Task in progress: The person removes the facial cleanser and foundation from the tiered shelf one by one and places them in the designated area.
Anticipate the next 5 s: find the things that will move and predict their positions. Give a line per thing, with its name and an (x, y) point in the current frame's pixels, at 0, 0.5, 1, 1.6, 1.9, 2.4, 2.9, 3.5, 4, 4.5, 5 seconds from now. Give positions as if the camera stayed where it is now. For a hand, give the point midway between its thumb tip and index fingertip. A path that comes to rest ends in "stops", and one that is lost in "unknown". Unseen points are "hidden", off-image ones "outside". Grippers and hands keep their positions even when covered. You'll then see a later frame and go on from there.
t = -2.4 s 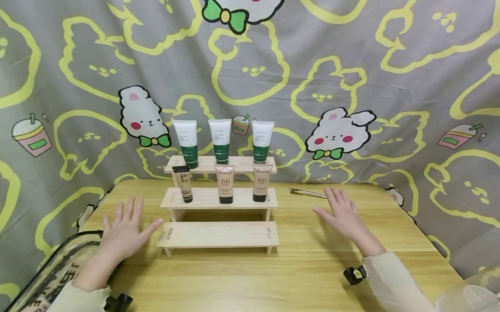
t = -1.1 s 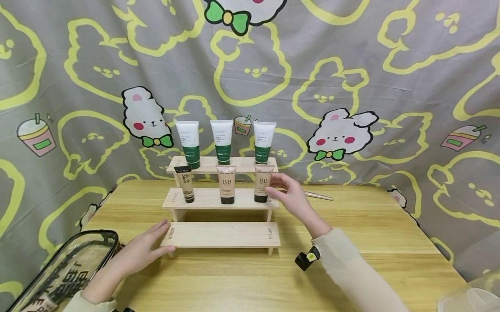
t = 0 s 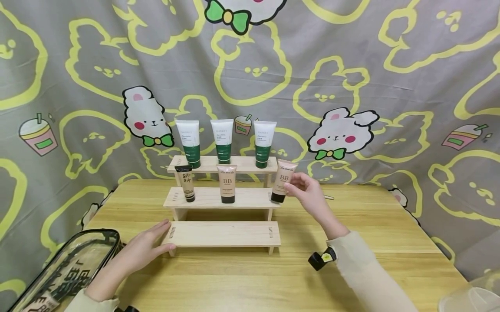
pink BB cream tube: (283, 181) (308, 190) (301, 212) (297, 217) stops
right hand: (287, 183) (311, 193) (305, 212) (300, 216) (301, 217) (303, 218) (309, 208) (294, 183) (257, 181) (236, 177) (230, 180)

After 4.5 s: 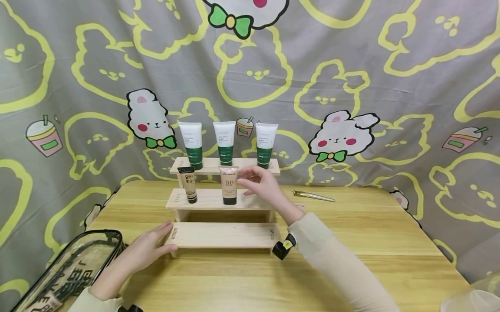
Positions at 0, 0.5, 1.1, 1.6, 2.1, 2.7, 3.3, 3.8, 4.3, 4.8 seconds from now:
pink BB cream tube: (229, 185) (229, 185) (240, 183) (274, 182) (307, 187) (327, 203) (328, 217) (325, 220) stops
right hand: (238, 178) (232, 181) (243, 179) (279, 177) (314, 184) (333, 200) (332, 212) (329, 215) stops

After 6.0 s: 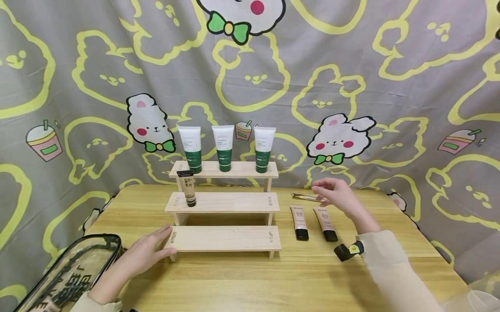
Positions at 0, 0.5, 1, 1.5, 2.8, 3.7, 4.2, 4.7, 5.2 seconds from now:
beige and black foundation tube: (187, 188) (187, 188) (187, 188) (187, 188) (194, 188) (246, 189) (280, 191) (327, 198) (353, 214)
right hand: (313, 189) (270, 183) (232, 182) (201, 187) (193, 189) (247, 191) (281, 193) (330, 200) (355, 215)

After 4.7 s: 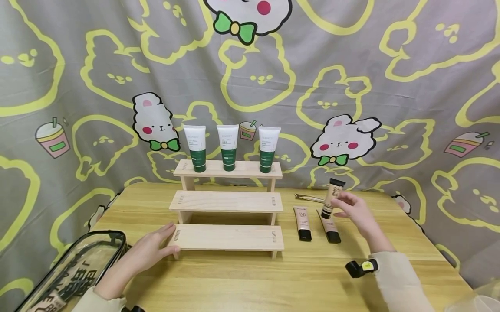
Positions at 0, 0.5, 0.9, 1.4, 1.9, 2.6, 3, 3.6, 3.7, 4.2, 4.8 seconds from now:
beige and black foundation tube: (331, 198) (357, 216) (354, 222) stops
right hand: (334, 201) (359, 217) (358, 223) (356, 223) (360, 222) (360, 203) (331, 168) (288, 134) (284, 133) (277, 129) (277, 130)

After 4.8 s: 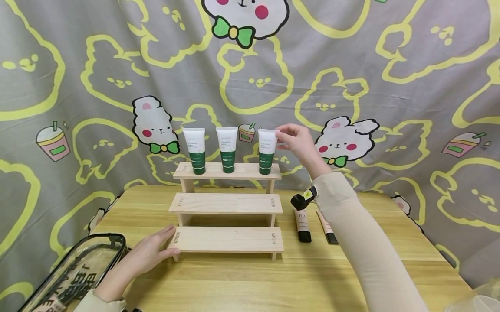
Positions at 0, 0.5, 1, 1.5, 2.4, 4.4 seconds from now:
white and green cleanser tube: (267, 152) (275, 153) (298, 176) (304, 220) (315, 277) (315, 283)
right hand: (276, 132) (287, 135) (313, 158) (315, 199) (318, 250) (317, 258)

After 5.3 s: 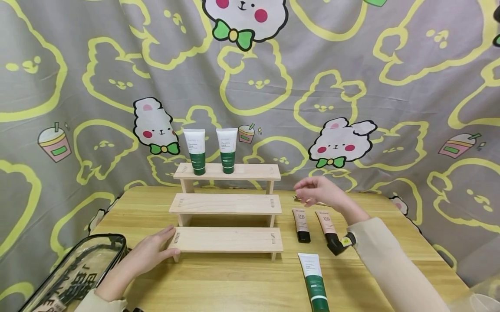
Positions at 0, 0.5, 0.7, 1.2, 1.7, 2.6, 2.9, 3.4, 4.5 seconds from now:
white and green cleanser tube: (227, 151) (227, 151) (227, 151) (227, 151) (228, 151) (240, 152) (260, 156) (284, 175) (334, 245)
right hand: (296, 193) (263, 164) (255, 154) (237, 133) (233, 131) (251, 131) (273, 135) (299, 154) (342, 220)

